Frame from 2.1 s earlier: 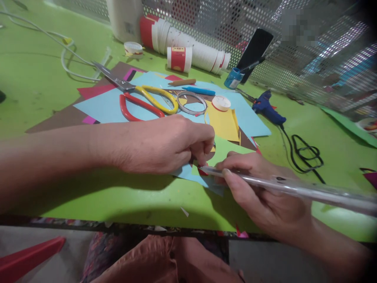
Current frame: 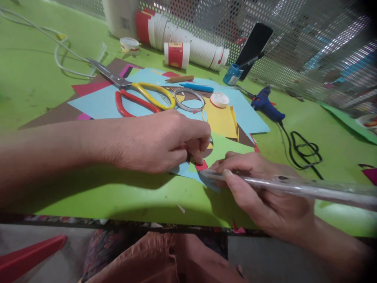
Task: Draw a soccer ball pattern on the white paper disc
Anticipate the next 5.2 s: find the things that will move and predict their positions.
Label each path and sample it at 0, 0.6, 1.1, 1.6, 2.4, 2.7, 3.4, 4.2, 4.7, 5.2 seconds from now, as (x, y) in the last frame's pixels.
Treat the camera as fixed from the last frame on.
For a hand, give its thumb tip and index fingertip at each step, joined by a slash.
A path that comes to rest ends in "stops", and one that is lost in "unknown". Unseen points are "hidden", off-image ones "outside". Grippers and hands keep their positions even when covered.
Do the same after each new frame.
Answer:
clear white pen: (289, 187) (294, 180) (290, 182) (291, 180) (291, 177) (290, 174) (296, 167) (290, 161) (292, 160) (294, 165)
left hand: (175, 152)/(202, 161) (178, 159)/(206, 163) (182, 162)/(206, 163) (180, 159)/(208, 163) (182, 160)/(208, 166) (182, 160)/(205, 166) (180, 159)/(204, 165) (185, 162)/(208, 168) (184, 164)/(202, 167) (184, 163)/(203, 167)
right hand: (223, 177)/(217, 177) (232, 172)/(226, 175) (224, 174)/(220, 174) (227, 173)/(224, 175) (234, 171)/(228, 177) (234, 167)/(229, 176) (235, 163)/(231, 173) (236, 158)/(231, 170) (236, 158)/(233, 170) (234, 161)/(230, 173)

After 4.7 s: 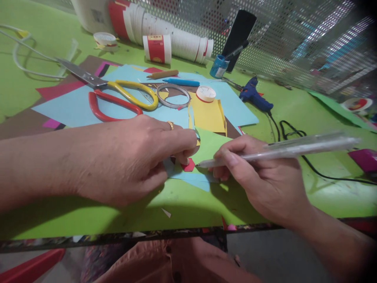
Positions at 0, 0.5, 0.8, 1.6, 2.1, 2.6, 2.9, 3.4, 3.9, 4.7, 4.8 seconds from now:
clear white pen: (276, 153) (277, 157) (278, 160) (277, 157) (289, 151) (269, 139) (265, 138) (262, 138) (260, 177) (223, 180) (221, 175)
small red paper hexagon: (188, 165) (189, 165) (189, 165) (189, 165) (190, 166) (191, 164) (191, 164) (178, 163) (159, 160) (167, 206) (171, 211)
light green paper sheet: (209, 145) (209, 145) (209, 145) (209, 145) (209, 145) (209, 145) (209, 145) (209, 145) (209, 145) (197, 159) (195, 157)
left hand: (166, 166)/(187, 168) (166, 165)/(188, 167) (169, 163)/(195, 169) (168, 161)/(190, 167) (166, 160)/(188, 164) (186, 164)/(195, 159) (193, 166)/(197, 162) (184, 167)/(183, 169) (155, 161)/(163, 164) (172, 202)/(172, 205) (172, 208)/(176, 211)
right hand: (221, 155)/(219, 167) (219, 158)/(216, 171) (216, 162)/(214, 172) (219, 158)/(217, 169) (228, 149)/(223, 161) (229, 136)/(223, 147) (226, 135)/(223, 149) (227, 135)/(223, 150) (217, 172)/(212, 163) (220, 177)/(212, 179) (219, 171)/(208, 173)

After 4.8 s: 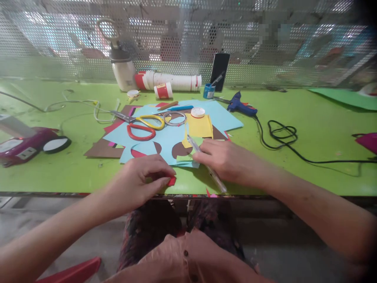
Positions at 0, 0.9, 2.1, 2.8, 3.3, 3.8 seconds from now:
clear white pen: (206, 164) (207, 154) (197, 151) (209, 145) (226, 141) (262, 87)
small red paper hexagon: (171, 181) (186, 165) hidden hidden hidden hidden
light green paper sheet: (190, 155) (194, 153) (194, 157) (193, 156) (195, 156) (190, 126)
light blue sheet with round hole: (168, 153) (169, 150) (176, 159) stops
left hand: (172, 178)/(175, 182) (178, 174)/(184, 182) (171, 140)/(173, 147) (183, 165)/(181, 156) (186, 158)/(184, 151) (188, 127)/(184, 118)
right hand: (203, 160)/(199, 164) (204, 152)/(196, 152) (204, 165)/(197, 155) (203, 163)/(197, 153) (200, 152)/(199, 145) (221, 112)/(225, 113)

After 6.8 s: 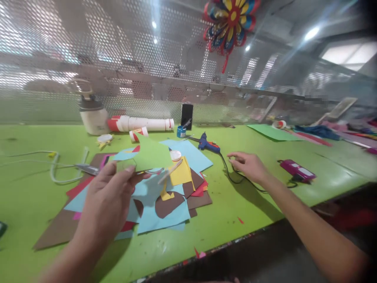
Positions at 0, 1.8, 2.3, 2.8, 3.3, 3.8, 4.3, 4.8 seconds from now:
light green paper sheet: (148, 155) (171, 164) (173, 153) (136, 151) (160, 160) stops
red and yellow scissors: (95, 171) hidden (201, 141) (198, 167) (196, 201) (194, 203) stops
left hand: (143, 166)/(130, 176) (140, 168)/(139, 171) (142, 166)/(135, 176) (126, 154)/(122, 161) (145, 161)/(149, 163) (143, 164)/(147, 165) stops

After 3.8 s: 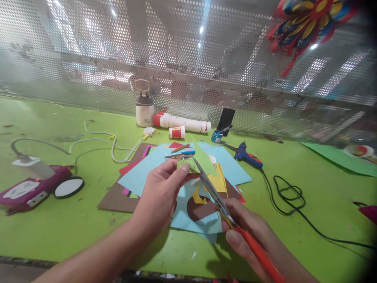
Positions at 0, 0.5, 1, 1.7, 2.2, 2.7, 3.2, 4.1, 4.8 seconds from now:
light green paper sheet: (203, 163) (202, 163) (203, 162) (204, 162) (205, 163) (206, 163) (205, 163) (214, 188) (214, 188)
red and yellow scissors: (228, 218) (226, 218) (226, 220) (227, 223) (227, 223) (228, 224) (227, 224) (258, 205) (251, 187)
left hand: (193, 163)/(196, 165) (195, 164)/(196, 167) (195, 165)/(198, 167) (194, 168)/(192, 177) (194, 168)/(190, 179) (194, 169)/(191, 179) stops
right hand: (222, 229)/(214, 218) (222, 230)/(211, 219) (222, 231)/(210, 219) (222, 234)/(212, 221) (221, 235)/(213, 223) (222, 236)/(214, 224) (221, 236)/(213, 224) (244, 211)/(242, 203) (252, 191)/(252, 182)

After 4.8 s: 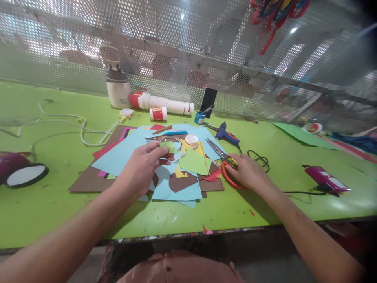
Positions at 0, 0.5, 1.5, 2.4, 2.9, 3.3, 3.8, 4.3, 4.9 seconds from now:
light green paper sheet: (194, 162) (191, 162) (178, 230) (186, 216) (191, 225) (190, 225) (190, 229) (187, 214) (185, 206)
small green paper cutout: (168, 147) (163, 143) (161, 140) (155, 182) (160, 183) (159, 186) (157, 188) (160, 176) (158, 182)
light blue sheet with round hole: (172, 187) (172, 187) (172, 187) (169, 188) (180, 193) (181, 195) (181, 195) (172, 192) (175, 191)
left hand: (172, 146)/(169, 152) (167, 143)/(163, 150) (161, 142)/(160, 146) (163, 183)/(157, 186) (168, 185)/(160, 186) (168, 187)/(158, 190) (165, 188)/(159, 192) (167, 175)/(162, 179) (165, 182)/(161, 186)
right hand: (228, 163)/(229, 157) (203, 168)/(202, 172) (203, 227)/(192, 212) (206, 203)/(194, 198) (210, 213)/(199, 206) (208, 209)/(199, 204) (208, 214)/(197, 208) (203, 202)/(193, 196) (203, 201)/(205, 208)

